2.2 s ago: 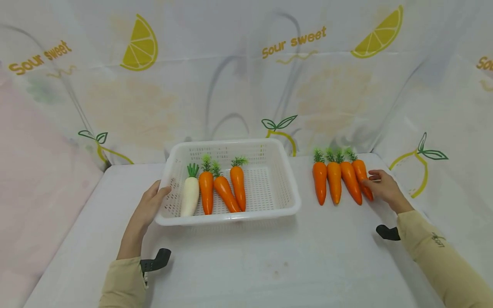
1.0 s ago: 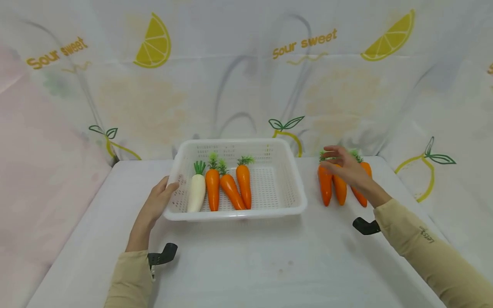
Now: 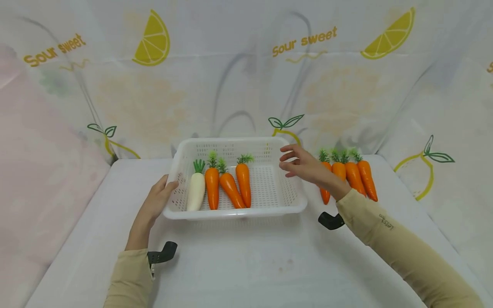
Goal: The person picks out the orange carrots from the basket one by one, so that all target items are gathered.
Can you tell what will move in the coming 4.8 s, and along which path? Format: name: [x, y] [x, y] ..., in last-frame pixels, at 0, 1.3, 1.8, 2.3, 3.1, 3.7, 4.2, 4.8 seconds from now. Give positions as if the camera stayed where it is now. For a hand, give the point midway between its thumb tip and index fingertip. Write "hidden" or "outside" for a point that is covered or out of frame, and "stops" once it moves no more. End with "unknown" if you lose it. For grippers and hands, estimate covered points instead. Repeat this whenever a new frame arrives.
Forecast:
orange toy carrot: [243, 181] [243, 181] [244, 183] [245, 183] [248, 174] [268, 167] [296, 168] [333, 178]
right hand: [276, 158] [238, 162] [232, 171] [233, 172] [235, 163] [257, 153] [288, 152] [327, 163]

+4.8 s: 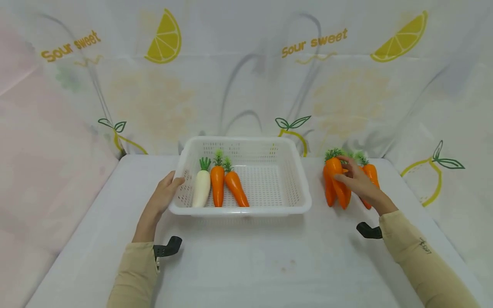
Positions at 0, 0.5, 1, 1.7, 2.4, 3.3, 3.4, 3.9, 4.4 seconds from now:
orange toy carrot: [339, 180] [352, 185] [386, 175] [392, 180] [386, 184] stops
right hand: [332, 165] [351, 171] [383, 160] [392, 166] [384, 174] [360, 156] [353, 152] [324, 143] [303, 135]

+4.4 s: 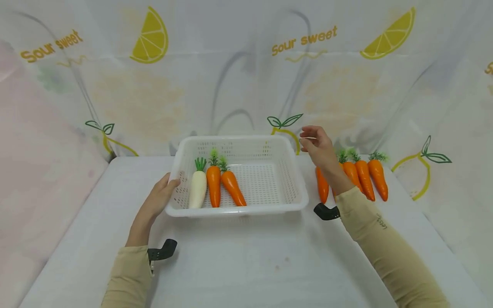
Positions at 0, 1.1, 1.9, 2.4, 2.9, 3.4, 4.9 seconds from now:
orange toy carrot: [233, 187] [233, 187] [233, 188] [234, 189] [237, 186] [248, 180] [310, 167]
right hand: [297, 133] [236, 160] [220, 175] [217, 179] [220, 176] [231, 166] [302, 146]

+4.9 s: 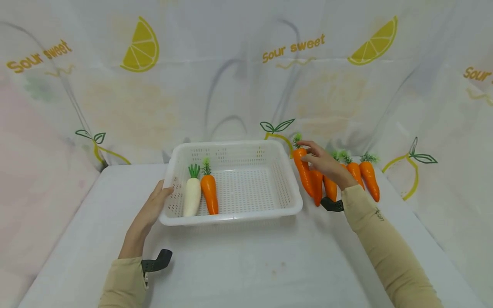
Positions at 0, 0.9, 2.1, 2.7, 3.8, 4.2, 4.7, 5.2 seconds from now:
orange toy carrot: [303, 170] [305, 184] stops
right hand: [295, 149] [293, 166] [296, 166] [294, 147] [262, 144] [249, 149] [235, 155] [220, 158]

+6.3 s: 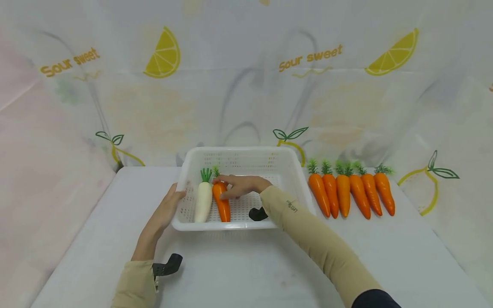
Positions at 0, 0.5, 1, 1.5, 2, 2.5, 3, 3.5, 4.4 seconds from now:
orange toy carrot: [222, 200] [226, 198] [227, 195] [236, 182] [248, 178] [270, 177] [297, 174] [321, 178] [362, 190]
right hand: [211, 192] [215, 189] [212, 184] [219, 172] [233, 165] [258, 164] [286, 159] [311, 163] [356, 175]

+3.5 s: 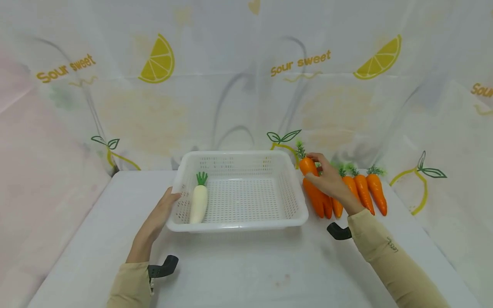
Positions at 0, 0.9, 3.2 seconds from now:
orange toy carrot: [313, 179] [354, 191] [386, 188]
right hand: [303, 164] [348, 176] [384, 184]

